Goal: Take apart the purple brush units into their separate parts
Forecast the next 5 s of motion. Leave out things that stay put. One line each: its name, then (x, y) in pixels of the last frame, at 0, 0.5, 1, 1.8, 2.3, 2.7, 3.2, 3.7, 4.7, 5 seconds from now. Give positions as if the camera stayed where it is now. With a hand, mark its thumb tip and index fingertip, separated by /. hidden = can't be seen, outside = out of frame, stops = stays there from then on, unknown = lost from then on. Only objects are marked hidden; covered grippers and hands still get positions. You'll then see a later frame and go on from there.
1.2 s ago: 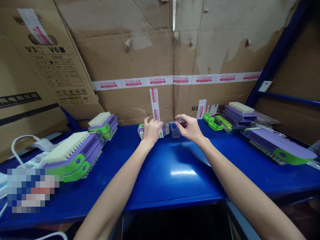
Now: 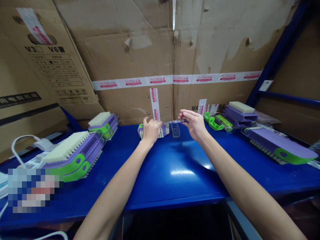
left hand: (161, 123)/(163, 124) (161, 123)/(163, 124) (161, 123)/(163, 125) (161, 123)/(163, 125) (161, 123)/(163, 124) (161, 124)/(163, 124) (161, 123)/(163, 124) (161, 124)/(163, 125) (163, 123)/(164, 124) (167, 125)/(162, 121)
right hand: (182, 113)/(181, 111) (181, 112)/(180, 112) (182, 112)/(180, 111) (183, 111)/(180, 112) (181, 112)/(179, 113) (178, 114)/(178, 113) (177, 115)/(177, 113) (181, 111)/(178, 113) (172, 127)/(168, 125) (179, 124)/(174, 123)

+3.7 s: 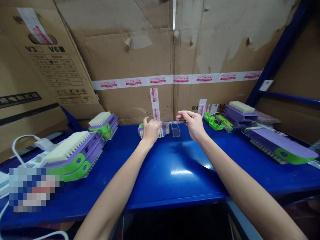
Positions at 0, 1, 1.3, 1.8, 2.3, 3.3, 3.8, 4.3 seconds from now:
small screwdriver: (178, 121) (176, 126) (181, 123) (181, 125) (178, 127) (177, 129) (188, 128) hidden
left hand: (161, 123)/(163, 124) (163, 123)/(164, 124) (167, 125)/(162, 121) (166, 127)/(161, 122) (167, 127)/(166, 123) (167, 127)/(164, 123) (169, 127)/(167, 125) (170, 125)/(167, 125)
right hand: (181, 111)/(178, 113) (172, 127)/(168, 125) (179, 123)/(174, 123) (180, 126)/(175, 124) (176, 128)/(174, 127) (175, 130)/(174, 127) (188, 129)/(189, 126) (170, 132)/(168, 122)

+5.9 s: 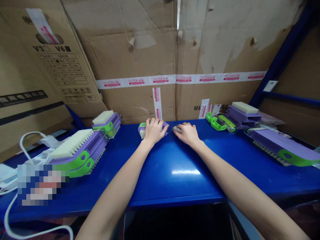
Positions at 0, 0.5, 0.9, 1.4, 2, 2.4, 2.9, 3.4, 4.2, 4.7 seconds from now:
purple brush body: (154, 129) (153, 129) (153, 130) (154, 129) (154, 129) (154, 129) (155, 128) (162, 126) (167, 130) (166, 131)
clear plastic cover: (177, 130) (173, 139) (200, 151) (239, 139) (242, 138) (243, 137) stops
small whitish block: (175, 129) (169, 137) (193, 147) (234, 137) (235, 132) (235, 132) (240, 136) stops
green end cap: (142, 125) (142, 125) (142, 126) (142, 125) (143, 125) (142, 125) (144, 125) (148, 126) (155, 128) (155, 127)
left hand: (168, 125)/(163, 124) (167, 125)/(163, 124) (167, 125)/(163, 124) (167, 125)/(163, 124) (167, 125)/(163, 124) (167, 125)/(163, 124) (170, 130)/(165, 121) (171, 133)/(159, 121) (163, 125)/(157, 122) (165, 129)/(159, 123)
right hand: (175, 131)/(177, 129) (173, 140)/(171, 138) (198, 150)/(196, 148) (239, 139)/(242, 142) (240, 135)/(241, 136) (239, 133)/(240, 135) (189, 121)/(191, 121) (177, 123)/(179, 115) (171, 130)/(172, 125) (173, 132)/(173, 126)

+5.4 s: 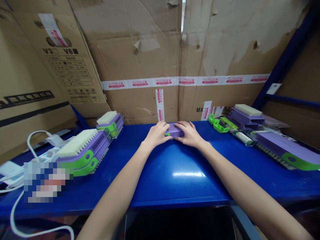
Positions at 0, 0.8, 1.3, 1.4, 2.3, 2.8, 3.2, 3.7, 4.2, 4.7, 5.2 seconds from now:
purple brush body: (173, 131) (173, 131) (173, 131) (173, 127) (176, 123) (175, 124) (176, 125) (177, 125) (178, 127) (182, 131) (182, 131)
green end cap: (167, 135) (167, 137) (164, 133) (163, 133) (162, 136) stops
metal coil spring: hidden hidden hidden hidden hidden hidden hidden (162, 127) (149, 117) (170, 121) (174, 119)
small green pusher plate: hidden hidden hidden hidden hidden hidden hidden hidden (159, 113) (184, 130) (186, 123)
left hand: (171, 137)/(168, 131) (171, 138)/(172, 121) (168, 139)/(169, 123) (168, 135)/(164, 121) (167, 131)/(165, 124) (167, 131)/(165, 129) (167, 130)/(168, 124) (160, 129)/(162, 126) (141, 120)/(142, 119) (160, 119)/(161, 116) (162, 119)/(161, 116)
right hand: (176, 137)/(174, 124) (175, 139)/(171, 123) (176, 137)/(170, 121) (176, 135)/(174, 119) (176, 132)/(178, 114) (174, 134)/(177, 115) (176, 133)/(178, 114) (177, 133)/(179, 114) (178, 132)/(181, 117) (186, 117)/(184, 113) (186, 116)/(184, 116)

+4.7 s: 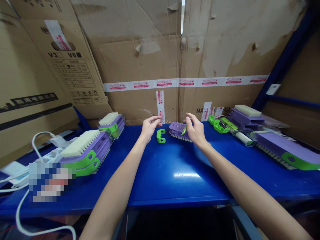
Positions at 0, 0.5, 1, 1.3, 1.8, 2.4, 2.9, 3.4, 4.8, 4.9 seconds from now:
metal coil spring: (171, 122) (174, 120) (175, 120) (171, 117) (175, 119) (178, 129) (181, 128) (181, 129) (168, 116) (168, 117)
small green pusher plate: (184, 130) (186, 124) (187, 123) (181, 112) (186, 121) (187, 128) (188, 127) (187, 120) (223, 124) (224, 125)
left hand: (161, 120)/(162, 117) (163, 120)/(162, 117) (167, 119)/(162, 123) (166, 118)/(162, 125) (167, 120)/(163, 118) (176, 136)/(174, 127) (177, 128)/(176, 124) (180, 128)/(180, 133) (166, 120)/(168, 124) (166, 120)/(168, 124)
right hand: (187, 117)/(185, 114) (187, 117)/(185, 117) (186, 116)/(186, 115) (186, 117)/(186, 114) (189, 114)/(188, 116) (182, 119)/(182, 116) (185, 118)/(181, 118) (184, 119)/(181, 117) (221, 126)/(223, 126) (222, 127)/(225, 127)

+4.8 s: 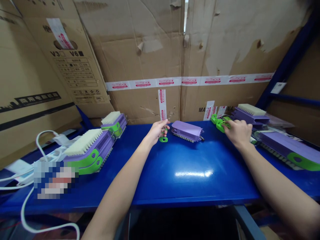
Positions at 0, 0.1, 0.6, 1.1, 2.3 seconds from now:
small green pusher plate: (226, 123) (227, 124) (246, 131) hidden hidden
right hand: (224, 126)/(226, 125) (226, 126)/(228, 126) (241, 133)/(244, 131) (243, 132)/(245, 135) (236, 131)/(241, 133)

